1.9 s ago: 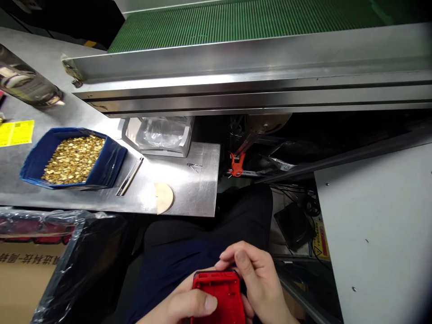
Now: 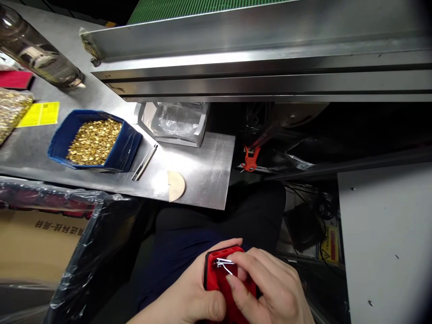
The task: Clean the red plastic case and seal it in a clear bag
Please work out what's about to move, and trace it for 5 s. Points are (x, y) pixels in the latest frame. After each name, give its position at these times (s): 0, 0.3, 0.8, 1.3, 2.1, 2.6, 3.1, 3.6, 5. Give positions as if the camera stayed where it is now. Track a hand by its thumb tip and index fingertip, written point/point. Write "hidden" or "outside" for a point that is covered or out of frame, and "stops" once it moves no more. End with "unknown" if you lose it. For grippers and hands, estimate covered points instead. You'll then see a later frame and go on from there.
red plastic case with black trim: (229, 288) (232, 288) (230, 295) (229, 296) (228, 299) (224, 304) (199, 310) (202, 323) (173, 242)
metal nail clipper: (226, 264) (241, 259) (224, 263) (223, 264) (223, 264) (223, 187) (200, 169) stops
left hand: (222, 314)/(237, 244) (220, 300)/(239, 244) (217, 299)/(242, 249) (216, 302)/(244, 252) (217, 310)/(250, 265) (211, 305)/(242, 259) (208, 295)/(210, 254) (202, 259)/(219, 263) (170, 213)/(184, 207)
right hand: (235, 274)/(231, 268) (248, 270)/(242, 262) (239, 275)/(228, 263) (240, 280)/(228, 266) (249, 275)/(233, 262) (221, 190)/(221, 186) (221, 198)/(217, 196) outside (172, 289)/(176, 272)

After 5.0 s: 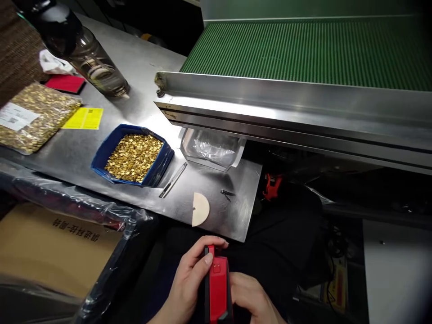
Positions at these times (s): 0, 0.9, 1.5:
red plastic case with black trim: (217, 288) outside (247, 311)
left hand: (212, 250)/(223, 243) outside/(242, 271) (256, 301)/(252, 262)
right hand: outside/(216, 322) outside outside

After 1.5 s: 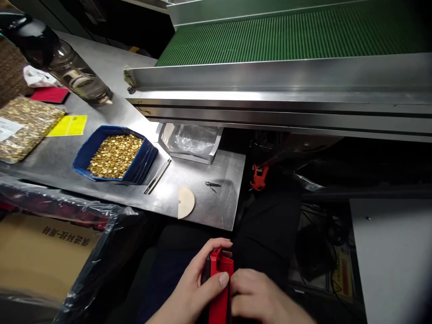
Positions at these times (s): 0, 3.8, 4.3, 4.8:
red plastic case with black trim: (219, 288) hidden hidden outside
metal nail clipper: (213, 185) (233, 311) (229, 312) (230, 215)
right hand: outside/(225, 312) (238, 316)/(236, 313) (231, 311)/(234, 317) (231, 215)/(230, 212)

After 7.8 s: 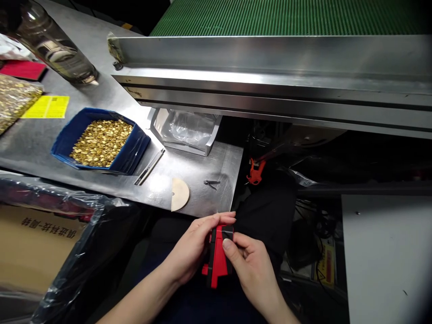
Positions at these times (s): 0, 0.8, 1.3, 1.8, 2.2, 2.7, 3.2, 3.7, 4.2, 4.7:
red plastic case with black trim: (219, 255) (230, 242) (211, 268) (163, 269) (166, 268) (192, 303) (192, 299) stops
beige half-round cleaning pad: (180, 193) (180, 193) (180, 193) (175, 188) (205, 219) (197, 321) (212, 301) (212, 284) (209, 290) (208, 293)
left hand: (218, 213)/(234, 222) (240, 284)/(219, 204) (184, 238)/(213, 214) (146, 237)/(174, 231) (161, 228)/(185, 229) (193, 246)/(210, 255) stops

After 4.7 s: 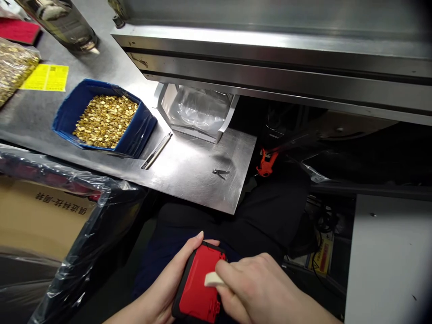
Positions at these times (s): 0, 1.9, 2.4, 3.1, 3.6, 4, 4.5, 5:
red plastic case with black trim: (200, 283) (191, 250) (178, 241) (166, 244) (164, 258) (170, 263) (153, 265) (198, 258)
beige half-round cleaning pad: (214, 280) (216, 242) (190, 171) stops
orange air blow gun: (267, 163) (267, 163) (267, 163) (260, 201) (223, 264) (222, 271) (243, 261) (227, 260)
left hand: (203, 234)/(217, 245) (186, 216)/(201, 224) (181, 221)/(185, 214) (158, 219)/(176, 211) (156, 241)/(179, 221) (165, 251)/(185, 222) (124, 242)/(171, 212) (188, 274)/(213, 230)
right hand: (227, 293)/(231, 297) (216, 244)/(217, 248) (255, 167)/(248, 165) (264, 197)/(251, 186) (237, 271)/(238, 258) (240, 278)/(244, 270) (260, 267)/(262, 265) (246, 261)/(248, 254)

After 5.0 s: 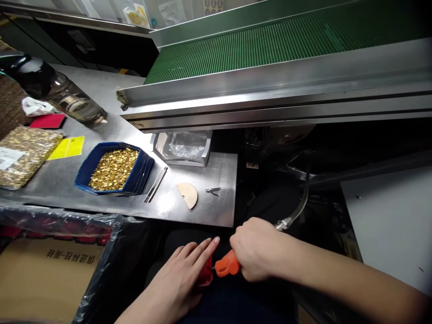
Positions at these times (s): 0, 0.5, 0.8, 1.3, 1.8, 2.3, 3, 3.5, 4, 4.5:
red plastic case with black trim: (203, 270) (195, 260) (198, 254) (210, 240) (216, 215) (218, 211) stops
orange air blow gun: (228, 265) (248, 181) (248, 180) (253, 172) stops
clear plastic bag: hidden hidden hidden hidden hidden (189, 149) (202, 214) (226, 212) stops
left hand: (198, 293)/(213, 242) (187, 241)/(198, 228) (188, 239)/(202, 228) (197, 225)/(211, 215) (190, 165)/(191, 168) (192, 134)/(188, 136) (185, 210)/(185, 212) (206, 203)/(206, 204) (204, 210)/(206, 209) (203, 207)/(199, 209)
right hand: (246, 264)/(248, 257) (250, 178)/(244, 173) (247, 177)/(244, 170) (219, 247)/(207, 232) (220, 210)/(227, 209) (242, 218)/(243, 228) (217, 195)/(216, 197) (251, 212)/(248, 219) (257, 205)/(249, 204) (248, 207)/(249, 215)

